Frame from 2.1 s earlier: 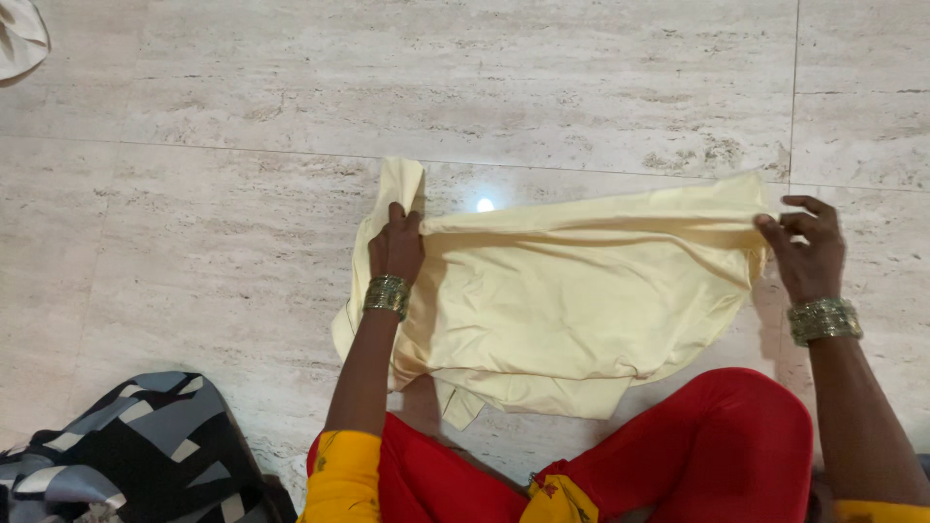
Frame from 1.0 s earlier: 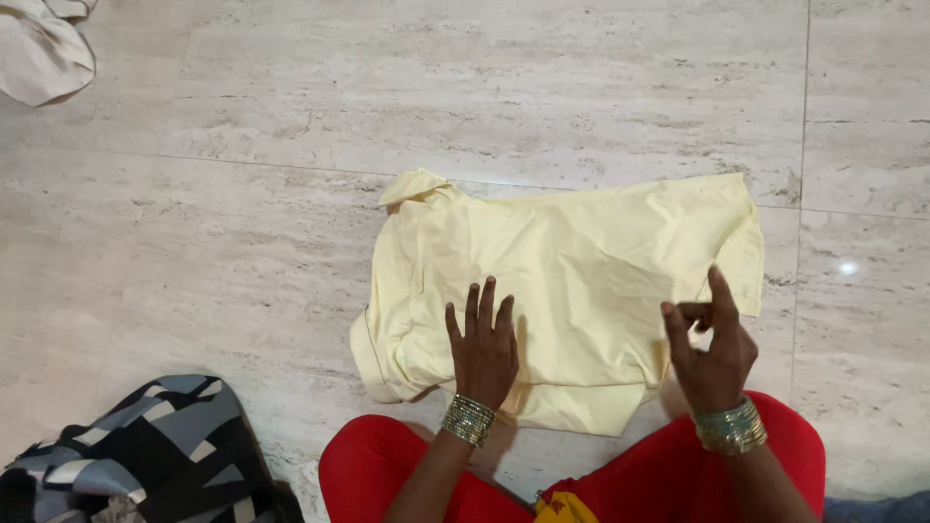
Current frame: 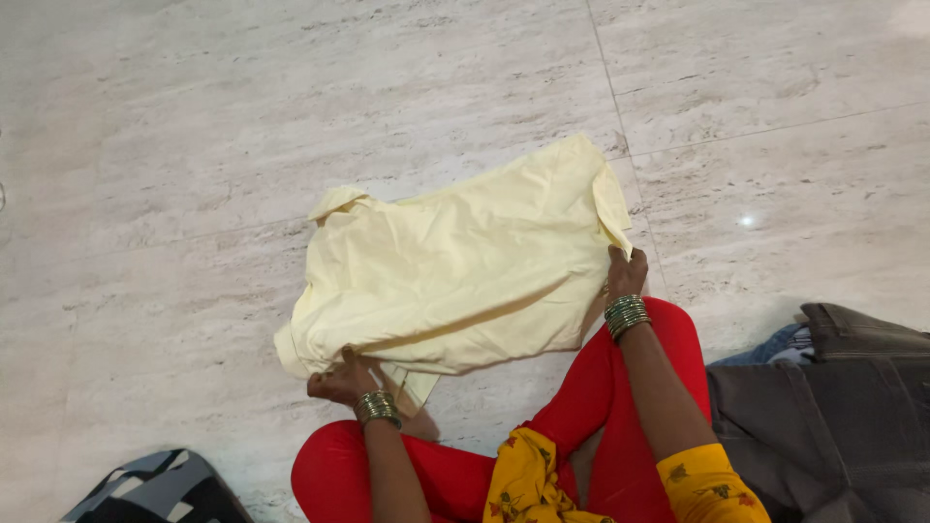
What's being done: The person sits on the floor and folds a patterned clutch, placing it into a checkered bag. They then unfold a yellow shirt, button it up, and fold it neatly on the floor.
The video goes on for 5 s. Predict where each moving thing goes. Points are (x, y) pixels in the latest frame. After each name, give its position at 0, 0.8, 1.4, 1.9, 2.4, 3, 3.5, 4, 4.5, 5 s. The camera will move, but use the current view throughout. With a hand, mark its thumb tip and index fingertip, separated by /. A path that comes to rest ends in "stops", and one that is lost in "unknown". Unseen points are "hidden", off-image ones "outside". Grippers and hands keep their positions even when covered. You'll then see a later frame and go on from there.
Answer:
pale yellow shirt: (465, 269) (465, 258) (467, 237) (473, 237) (467, 238) (469, 227) (482, 231) (476, 238) (488, 241) (484, 250)
left hand: (346, 348)/(318, 372) (385, 327)/(391, 349) (412, 338)/(369, 334) (388, 326)/(349, 338) (370, 326)/(336, 334) (411, 343)/(399, 377) (393, 326)/(372, 342) (364, 351)/(347, 364) (381, 352)/(375, 358) (344, 393)/(327, 401)
right hand: (612, 247)/(616, 252) (551, 293)/(562, 274) (569, 243)/(575, 227) (542, 305)/(566, 319) (540, 264)/(546, 271) (570, 258)/(600, 233) (618, 252)/(647, 256) (653, 241)/(661, 232) (677, 243)/(682, 246) (689, 256)/(706, 246)

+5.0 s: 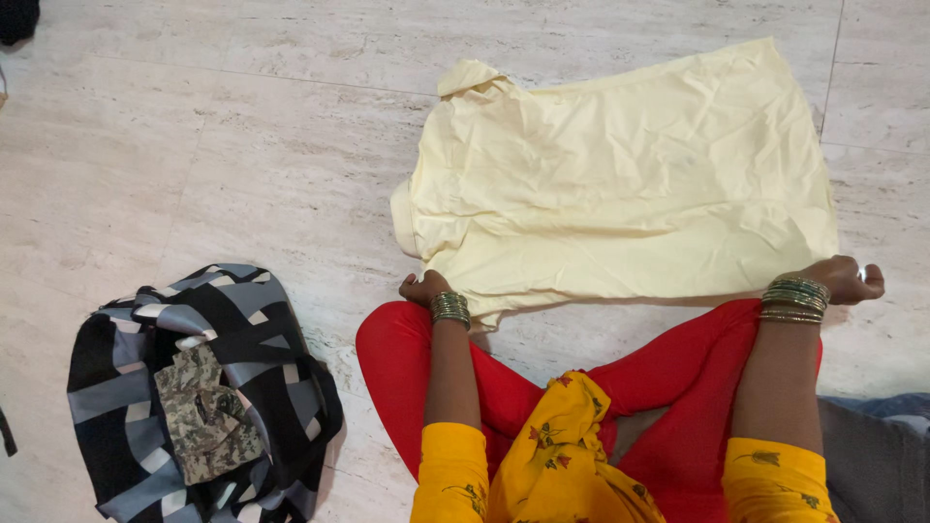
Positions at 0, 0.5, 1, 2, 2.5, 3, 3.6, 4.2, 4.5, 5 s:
pale yellow shirt: (622, 186) (624, 183) (614, 181) (604, 181) (603, 172) (605, 175) (602, 171) (558, 175) (559, 171) (597, 166)
left hand: (430, 276)/(412, 277) (447, 258)/(433, 250) (494, 249)/(481, 227) (501, 205)/(493, 191) (487, 167)/(468, 142) (491, 173)/(462, 153) (508, 224)/(489, 199) (505, 224)/(489, 200) (505, 221)/(486, 198) (501, 219)/(479, 194)
right hand: (859, 269)/(886, 264) (826, 243)/(852, 235) (655, 231)/(666, 219) (584, 217)/(615, 200) (686, 134)/(714, 122) (693, 143)/(721, 128) (508, 100)/(504, 85) (497, 14)/(511, 24) (527, 62)/(538, 51) (581, 87)/(606, 63)

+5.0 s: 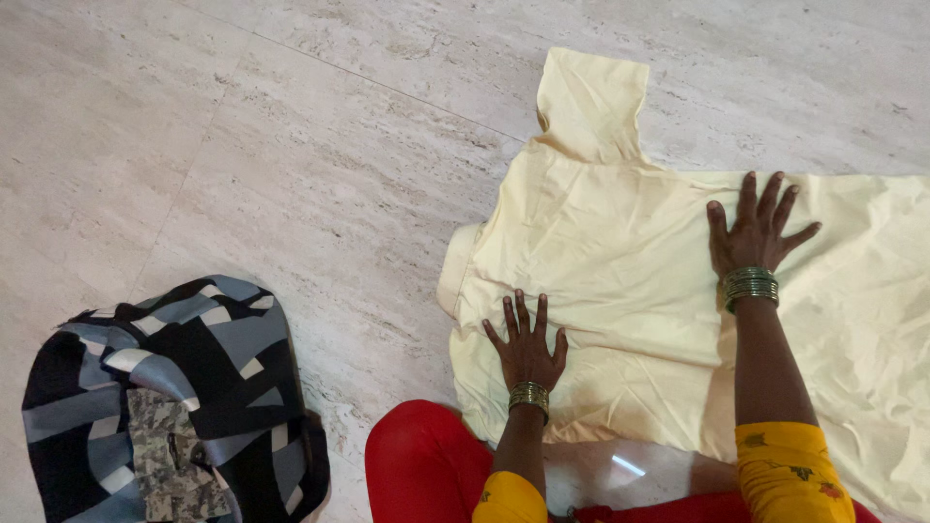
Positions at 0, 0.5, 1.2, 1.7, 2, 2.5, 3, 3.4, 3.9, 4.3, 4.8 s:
pale yellow shirt: (705, 312) (715, 320) (706, 310) (721, 325) (737, 338) (733, 342) (732, 342) (733, 361) (747, 377) (748, 331) (743, 327)
left hand: (561, 330)/(542, 293) (552, 311)/(529, 292) (529, 243)/(511, 211) (572, 358)/(552, 320) (536, 377)/(499, 343) (515, 382)/(491, 370) (520, 369)/(478, 367) (546, 419)/(530, 393) (517, 433)/(510, 419) (572, 429)/(573, 407) (582, 407)/(573, 399)
right hand: (711, 203)/(751, 174) (780, 292)/(813, 265) (781, 298)/(825, 271) (678, 377)/(709, 348) (767, 415)/(822, 410) (687, 458)/(701, 436) (700, 448)/(704, 441) (590, 483)/(590, 453) (571, 516)/(563, 457) (691, 465)/(695, 444) (907, 517)/outside

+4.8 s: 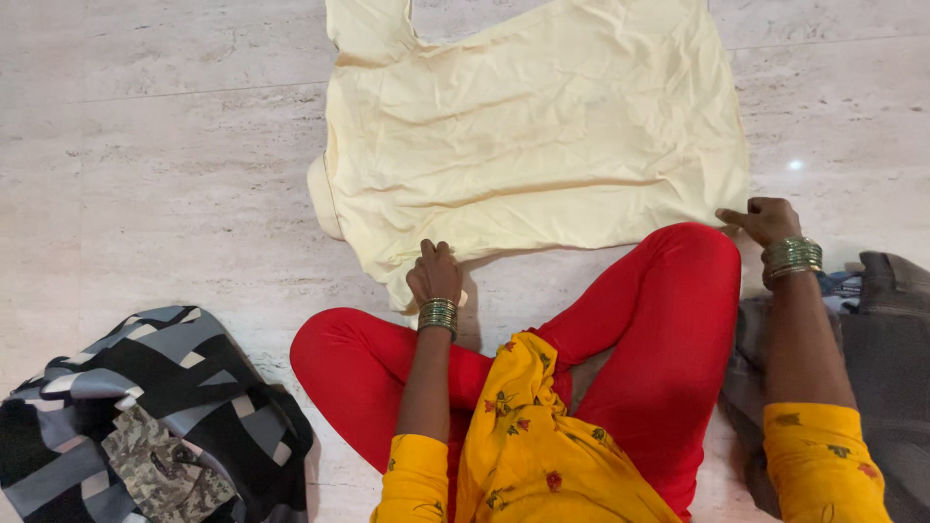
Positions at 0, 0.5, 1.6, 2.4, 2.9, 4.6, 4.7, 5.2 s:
pale yellow shirt: (530, 138) (533, 93) (537, 141) (526, 138) (533, 143) (532, 135) (533, 136) (527, 156)
left hand: (452, 261)/(444, 258) (365, 188)/(366, 165) (496, 274)/(484, 263) (562, 245)/(551, 209) (565, 246)/(556, 213) (432, 245)/(405, 244) (432, 251)/(404, 252) (441, 267)/(416, 267)
right hand: (717, 215)/(745, 231) (812, 38)/(794, 67) (727, 166)/(747, 156) (721, 55)/(720, 58) (709, 45)/(737, 62) unknown

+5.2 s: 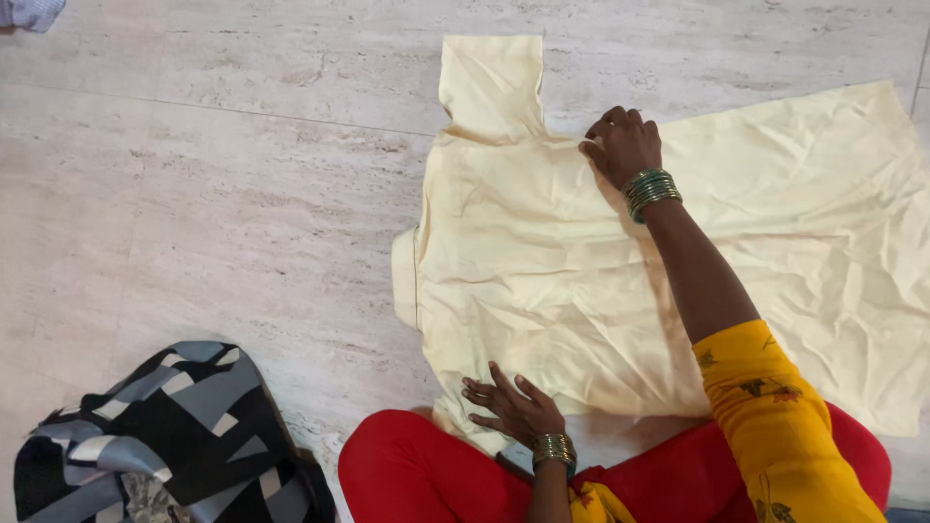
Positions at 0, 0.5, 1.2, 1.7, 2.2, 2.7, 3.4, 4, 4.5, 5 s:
pale yellow shirt: (654, 273) (637, 257) (651, 256) (656, 260) (658, 262) (649, 264) (633, 252) (628, 239) (624, 244) (644, 249)
left hand: (517, 371)/(487, 360) (516, 372)/(485, 362) (509, 373)/(479, 362) (515, 378)/(484, 366) (516, 376)/(486, 363) (512, 377)/(483, 363) (527, 378)/(498, 354) (529, 372)/(493, 353) (536, 368)/(499, 348) (528, 368)/(492, 347)
right hand: (584, 144)/(595, 133) (578, 103)/(588, 106) (732, 120)/(735, 119) (765, 101)/(770, 114) (859, 121)/(859, 95) (808, 119)/(807, 107) (482, 138)/(493, 94) (466, 109)/(490, 59) (462, 194)/(468, 161) (457, 216)/(465, 171)

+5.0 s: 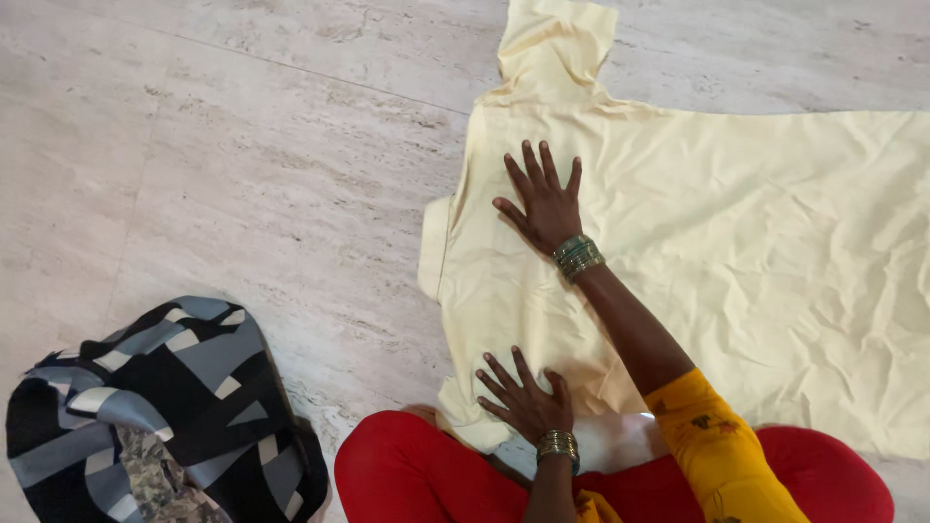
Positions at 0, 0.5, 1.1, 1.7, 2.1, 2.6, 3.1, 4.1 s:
pale yellow shirt: (690, 264) (722, 262) (706, 254) (719, 255) (722, 252) (702, 252) (707, 244) (719, 270)
left hand: (545, 368)/(511, 343) (543, 355)/(508, 337) (531, 253)/(515, 216) (599, 243)/(582, 205) (604, 212)/(589, 173) (651, 163)/(621, 121) (649, 164)/(615, 122) (577, 349)/(548, 315)
right hand: (495, 203)/(509, 156) (611, 283)/(632, 239) (690, 259)/(727, 216) (734, 236)/(790, 199) (874, 215)/outside (731, 216)/(767, 166) (926, 207)/outside (736, 357)/(804, 359)

